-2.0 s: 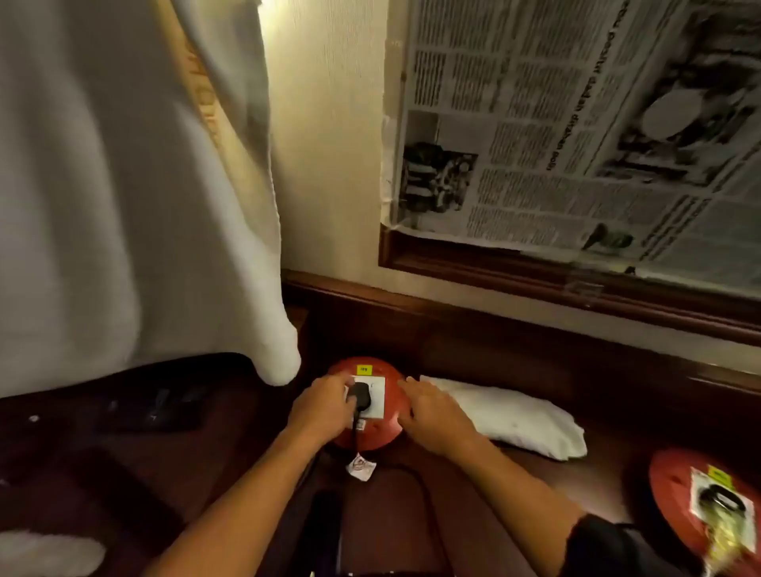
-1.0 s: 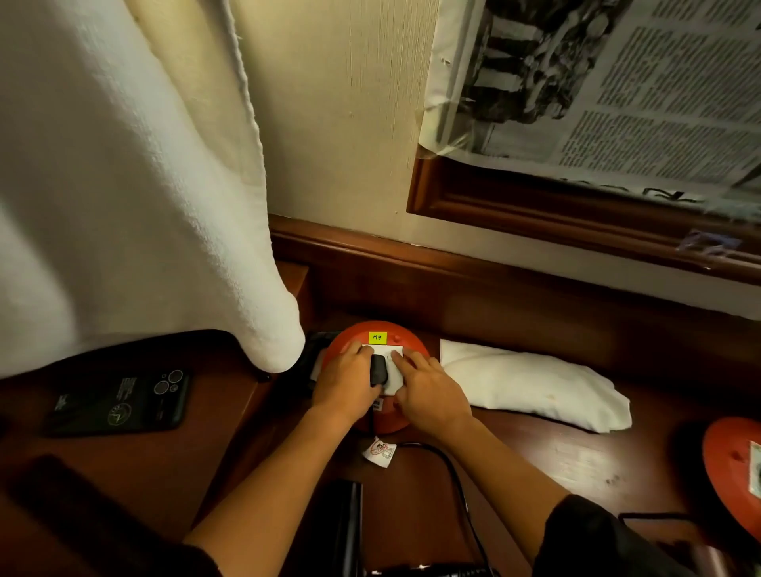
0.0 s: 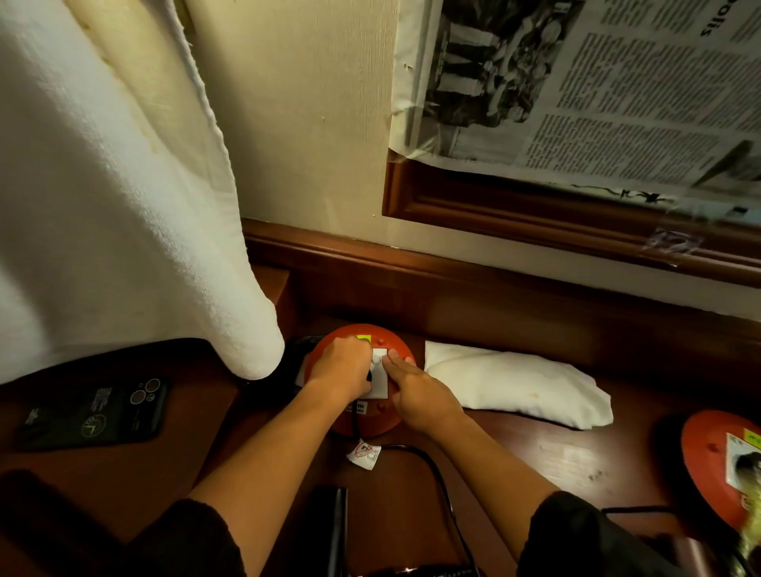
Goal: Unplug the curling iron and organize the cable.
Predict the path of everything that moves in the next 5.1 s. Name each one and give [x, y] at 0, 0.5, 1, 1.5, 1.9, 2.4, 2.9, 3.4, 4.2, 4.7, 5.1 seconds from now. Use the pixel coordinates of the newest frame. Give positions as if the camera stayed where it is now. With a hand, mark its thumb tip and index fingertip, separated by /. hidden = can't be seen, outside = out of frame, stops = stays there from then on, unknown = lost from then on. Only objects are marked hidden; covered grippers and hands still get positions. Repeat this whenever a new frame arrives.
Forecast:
black hair dryer: [323, 541] [323, 541] [323, 541] [323, 541] [323, 541] [323, 541] [333, 549] [385, 564] outside outside outside
black power cord with plug and tag: [398, 447] [403, 447] [435, 472] [454, 490] [470, 479] [507, 511] [502, 570] outside outside outside outside
left hand: [362, 378]/[359, 356] [368, 384]/[352, 341] [380, 417]/[364, 417] [397, 459]/[374, 445] [401, 478]/[374, 456] [434, 575]/[422, 535] outside/[397, 573] outside outside outside outside
right hand: [398, 384]/[382, 351] [397, 388]/[385, 351] [453, 448]/[432, 417] [491, 525]/[476, 483] outside/[474, 558] outside/[516, 576] outside outside outside outside outside

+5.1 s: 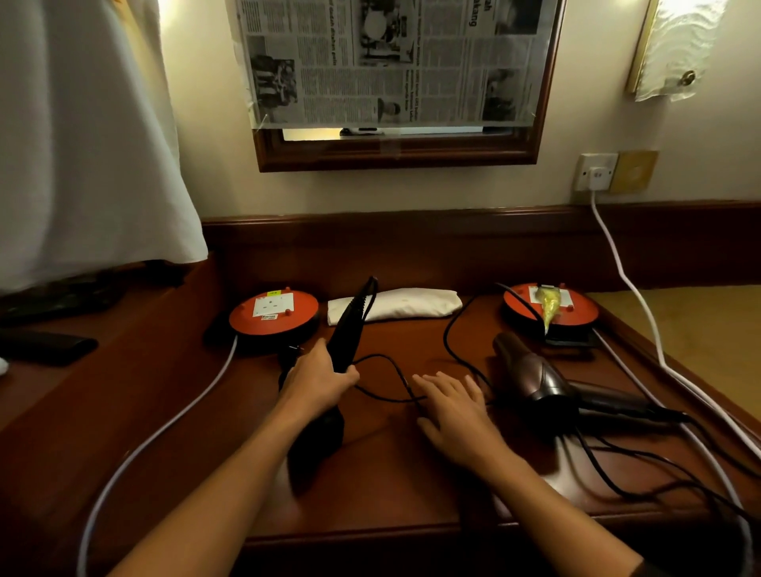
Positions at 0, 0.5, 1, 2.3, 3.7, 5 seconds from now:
black hair dryer: [323, 393] [310, 364] [265, 353] [205, 364] [270, 410] [268, 373]
black power cord with plug and tag: [398, 393] [407, 382] [394, 394] [392, 413] [438, 402] [439, 417]
left hand: [354, 369]/[341, 353] [335, 347]/[319, 336] [290, 338]/[276, 316] [246, 358]/[233, 339] [322, 404]/[328, 376] [314, 371]/[297, 363]
right hand: [420, 412]/[415, 366] [447, 401]/[438, 371] [452, 393]/[445, 377] [492, 372]/[496, 380] [347, 385]/[359, 388] [331, 361]/[329, 385]

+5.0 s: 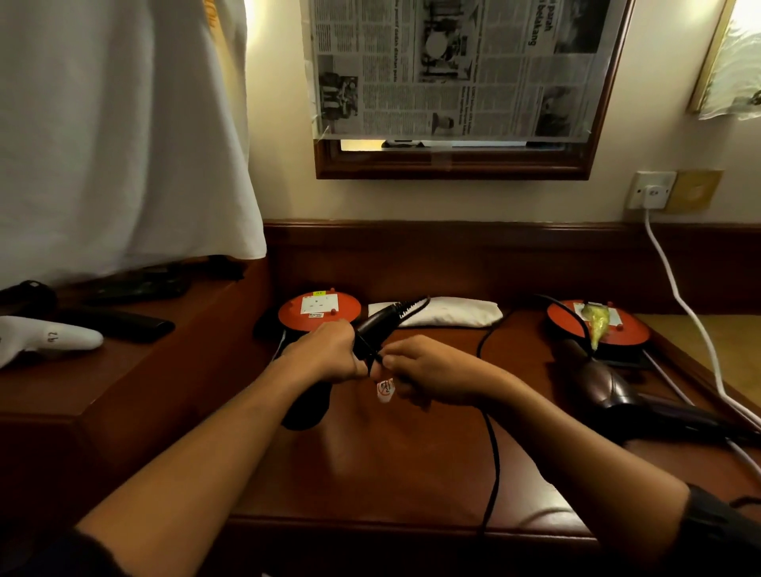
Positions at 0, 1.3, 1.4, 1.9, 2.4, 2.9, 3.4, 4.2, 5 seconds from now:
black hair dryer: [333, 363] [369, 387] [358, 386] [318, 361] [322, 359] [339, 363] [361, 377] [326, 343] [341, 348]
black power cord with plug and tag: [485, 422] [478, 412] [480, 414] [485, 416] [472, 441] [460, 439] [457, 433] [486, 437] [459, 418]
left hand: [365, 367]/[351, 358] [382, 410]/[390, 382] [377, 400]/[385, 373] [351, 381]/[357, 342] [355, 365]/[347, 334] [375, 372]/[382, 345] [382, 395]/[390, 364] [362, 353]/[354, 324] [378, 357]/[387, 337]
right hand: [387, 358]/[383, 381] [399, 340]/[412, 355] [398, 336]/[410, 355] [397, 345]/[389, 360] [382, 357]/[372, 379] [391, 358]/[426, 371] [412, 334]/[423, 356] [387, 319]/[379, 345] [419, 342]/[443, 360]

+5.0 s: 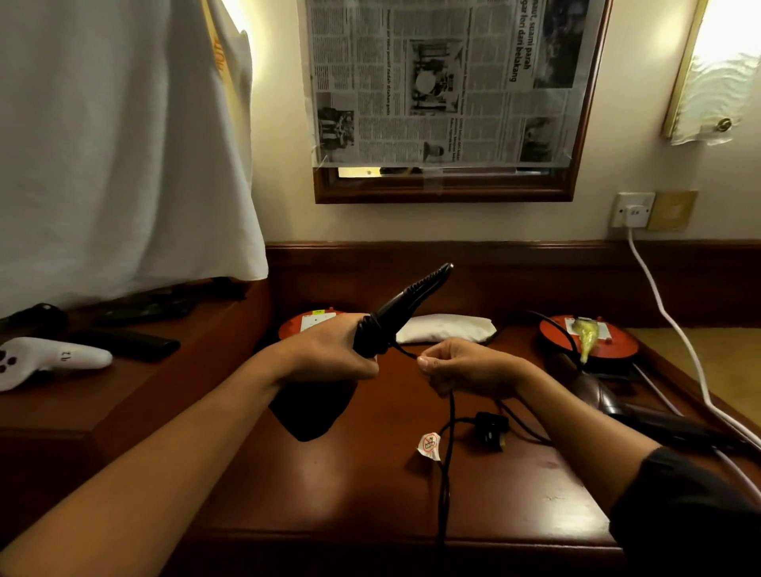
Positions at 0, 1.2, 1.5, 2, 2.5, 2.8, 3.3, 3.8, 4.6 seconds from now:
black hair dryer: [339, 363] [316, 360] [303, 364] [299, 353] [326, 366] [330, 384] [339, 381] [299, 359] [303, 365]
black power cord with plug and tag: [451, 428] [424, 418] [404, 415] [442, 426] [420, 426] [442, 410] [409, 393] [402, 419] [397, 419]
left hand: [373, 371]/[381, 351] [349, 366]/[349, 359] [332, 378]/[335, 342] [336, 350]/[338, 333] [363, 365]/[375, 345] [367, 399]/[386, 365] [357, 399]/[362, 366] [333, 362]/[313, 329] [343, 360]/[353, 348]
right hand: [412, 357]/[436, 373] [376, 331]/[385, 343] [370, 342]/[370, 354] [367, 344]/[371, 378] [374, 356]/[398, 372] [396, 343]/[396, 345] [371, 326]/[383, 344] [362, 327]/[344, 335] [369, 347]/[383, 366]

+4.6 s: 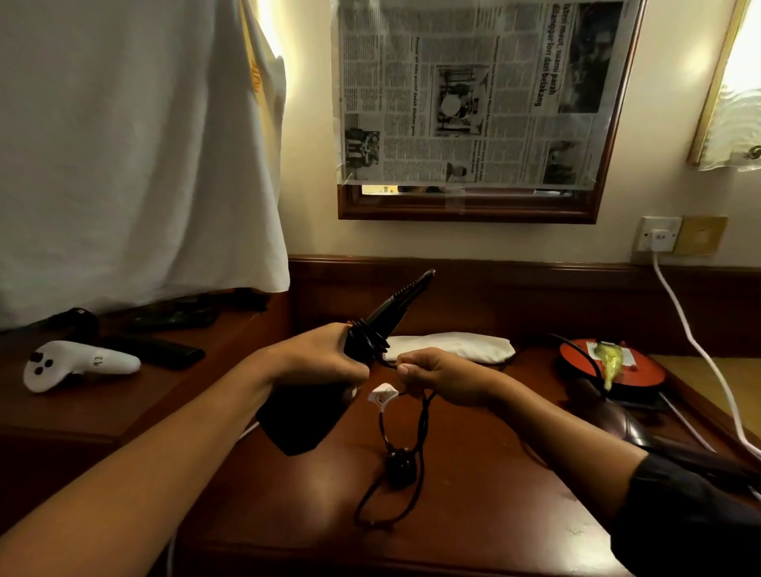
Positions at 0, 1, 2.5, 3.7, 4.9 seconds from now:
black hair dryer: [327, 381] [347, 404] [292, 376] [312, 399] [326, 372]
black power cord with plug and tag: [419, 440] [455, 382] [418, 402] [459, 399] [380, 443]
left hand: [367, 378]/[377, 366] [364, 421]/[360, 403] [330, 379]/[344, 359] [343, 409]/[339, 393] [363, 362]/[364, 355]
right hand: [392, 365]/[405, 385] [375, 362]/[399, 373] [415, 414]/[442, 442] [390, 359]/[415, 367] [366, 375]/[386, 404]

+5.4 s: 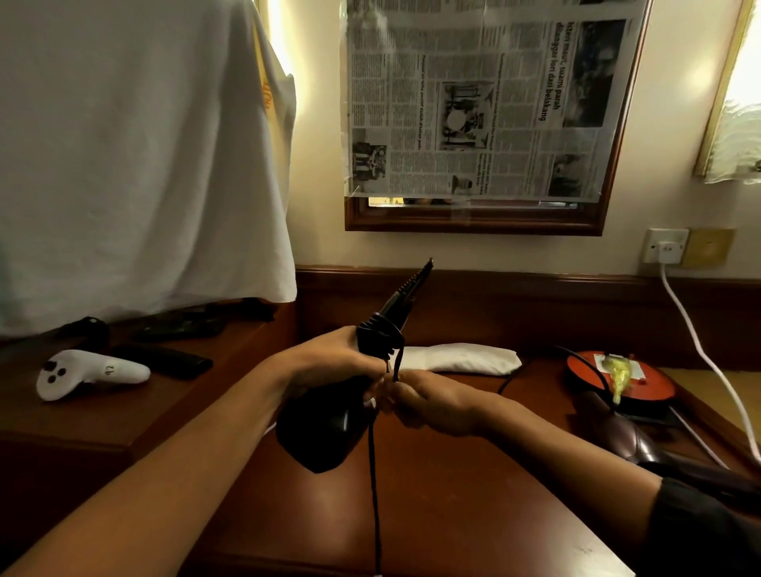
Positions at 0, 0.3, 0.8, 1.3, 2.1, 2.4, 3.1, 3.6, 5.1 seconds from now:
black hair dryer: [342, 387] [344, 397] [345, 419] [352, 430] [333, 413] [310, 376] [334, 379] [355, 419] [345, 397]
black power cord with plug and tag: [372, 428] [366, 455] [364, 470] [346, 474] [453, 397] [502, 423] [442, 431] [425, 397] [410, 368]
left hand: [387, 378]/[386, 379] [378, 400]/[401, 378] [378, 433]/[390, 429] [380, 449]/[398, 435] [357, 433]/[355, 410] [363, 382]/[333, 331] [373, 375]/[380, 377] [391, 442]/[420, 435] [385, 391]/[384, 390]
right hand: [382, 381]/[370, 409] [396, 394]/[402, 410] [408, 383]/[423, 388] [401, 391]/[399, 382] [380, 363]/[404, 368] [380, 342]/[390, 359] [413, 358]/[449, 392] [430, 363]/[464, 363] [426, 390]/[451, 433]

